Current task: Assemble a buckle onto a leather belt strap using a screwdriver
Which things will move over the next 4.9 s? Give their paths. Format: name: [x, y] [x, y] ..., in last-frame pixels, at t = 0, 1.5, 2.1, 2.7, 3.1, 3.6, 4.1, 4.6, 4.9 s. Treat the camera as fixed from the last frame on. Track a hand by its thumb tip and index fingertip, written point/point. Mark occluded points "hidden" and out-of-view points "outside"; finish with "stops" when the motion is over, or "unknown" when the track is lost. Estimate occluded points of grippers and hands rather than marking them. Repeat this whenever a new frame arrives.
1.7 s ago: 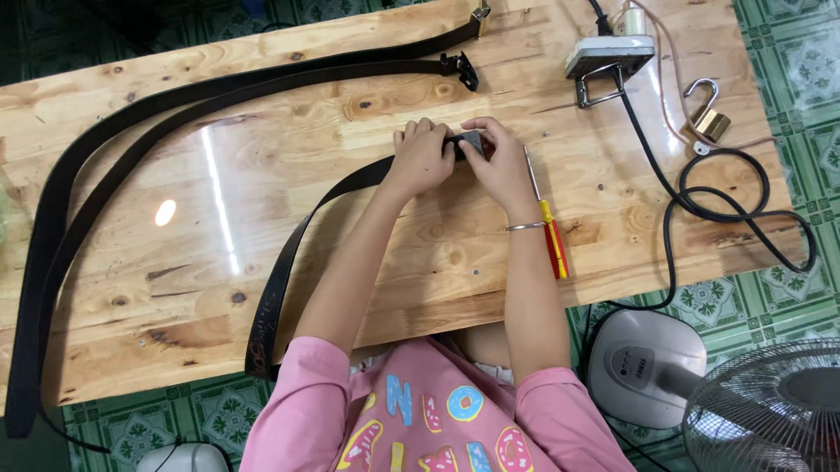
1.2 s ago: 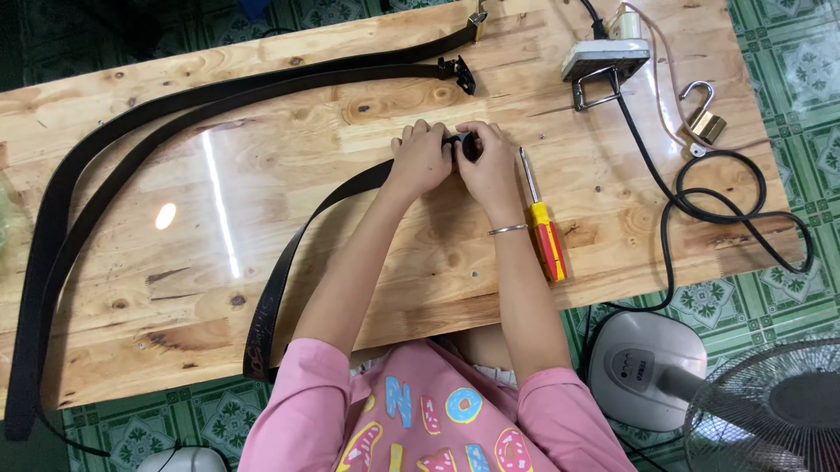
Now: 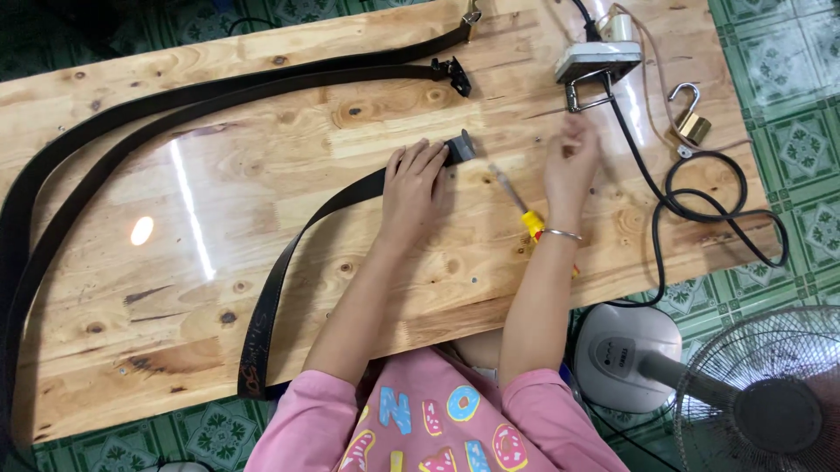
black leather belt strap with lettering: [293, 243] [287, 267] [286, 256] [290, 251] [296, 241] [301, 237] stops
right hand: [556, 138]/[565, 118] [439, 159]/[444, 153] [462, 151]/[463, 146] [464, 151]/[467, 147] [459, 152]/[459, 148] [464, 144]/[463, 139] [477, 147]/[475, 141] [468, 155]/[475, 140] [477, 145]/[487, 133]

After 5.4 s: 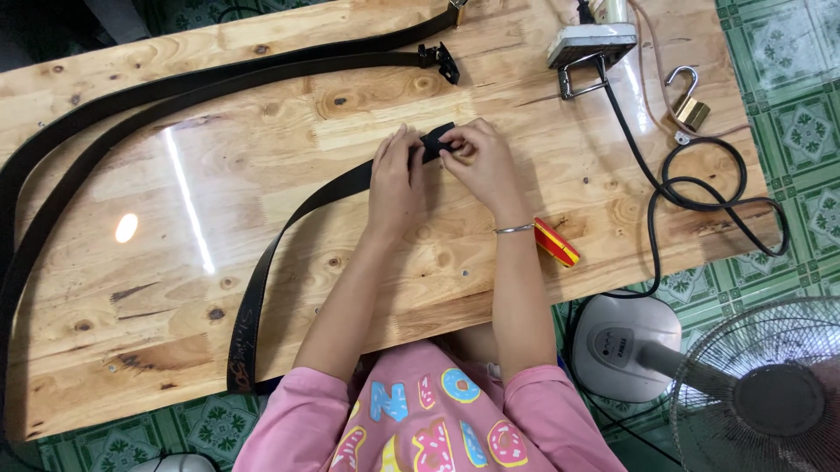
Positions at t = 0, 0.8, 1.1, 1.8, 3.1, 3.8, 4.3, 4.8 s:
left hand: [423, 148]/[423, 147] [424, 144]/[423, 143] [425, 147]/[425, 144] [428, 145]/[429, 139] [433, 160]/[438, 142] stops
right hand: [441, 156]/[441, 141] [447, 138]/[438, 129] [445, 135]/[439, 126] [447, 135]/[440, 123] [440, 135]/[439, 130] stops

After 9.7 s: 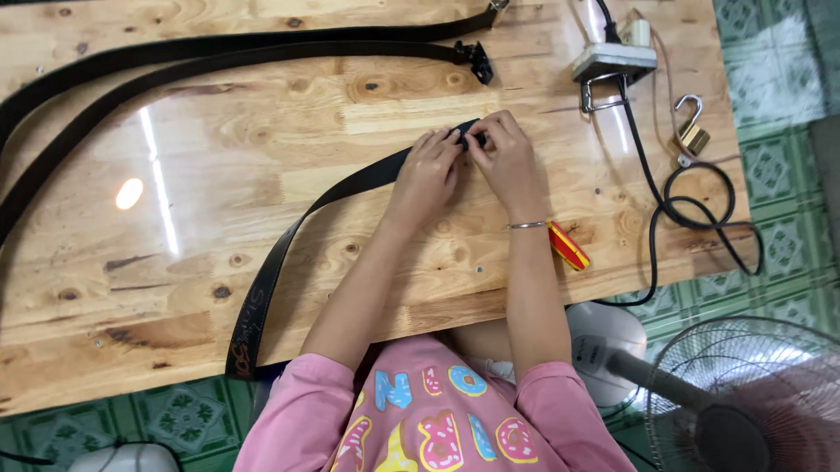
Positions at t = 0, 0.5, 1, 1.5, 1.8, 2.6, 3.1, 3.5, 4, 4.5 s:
red and yellow screwdriver: [559, 240] [559, 240] hidden hidden hidden [549, 225] [592, 98] [583, 127] [568, 135] [564, 133]
small silver screw: hidden hidden hidden [455, 140] [458, 142] [464, 134] [469, 134] stops
right hand: [466, 138]/[471, 137] [461, 136]/[462, 135] [459, 137]/[461, 138] [460, 143]/[461, 141] [465, 145]/[460, 141] [548, 242]/[561, 221] [639, 101]/[635, 88] [595, 113]/[622, 106] [557, 124]/[584, 113] [553, 121]/[577, 111]

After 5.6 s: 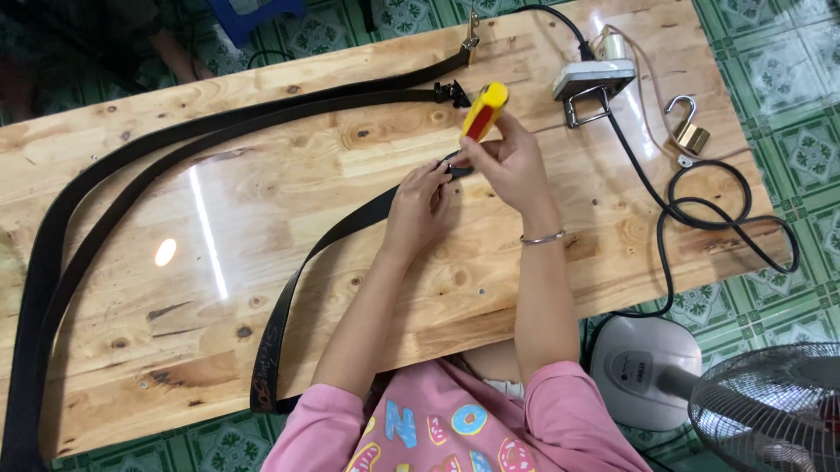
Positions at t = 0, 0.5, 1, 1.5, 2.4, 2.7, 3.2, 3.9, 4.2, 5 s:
red and yellow screwdriver: [478, 122] [487, 114] [483, 122] [482, 119] [466, 118] [481, 117] [493, 119] [501, 124] [485, 122] [476, 129]
right hand: [459, 143]/[467, 112] [467, 137]/[473, 112] [455, 140]/[471, 112] [459, 136]/[481, 112] [444, 147]/[456, 124] [447, 138]/[472, 107] [458, 136]/[494, 96] [469, 138]/[496, 89] [459, 145]/[479, 118] [457, 145]/[474, 114]

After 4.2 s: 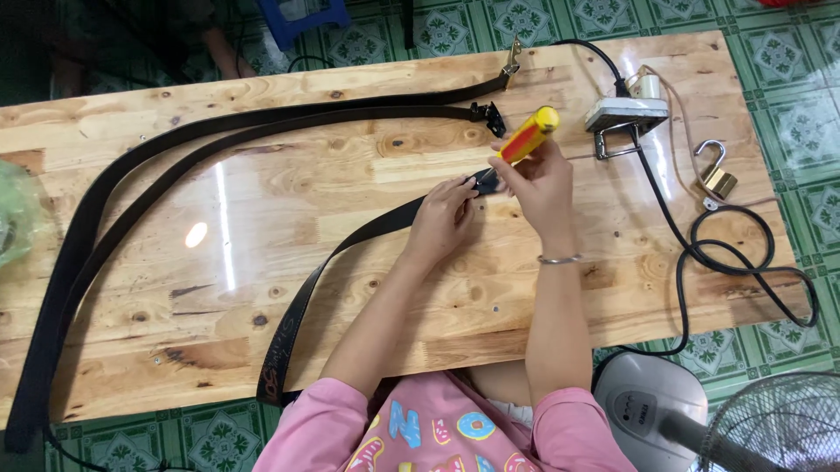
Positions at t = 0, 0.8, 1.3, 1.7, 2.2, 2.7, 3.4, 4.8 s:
red and yellow screwdriver: [520, 143] [511, 149] [516, 149] [523, 151] [539, 147] [535, 152] [529, 154] [535, 146]
right hand: [492, 162]/[514, 139] [491, 161]/[511, 134] [498, 163]/[516, 131] [498, 164]/[520, 135] [507, 153]/[539, 124] [504, 152]/[542, 126] [515, 163]/[534, 121] [506, 153]/[528, 132]

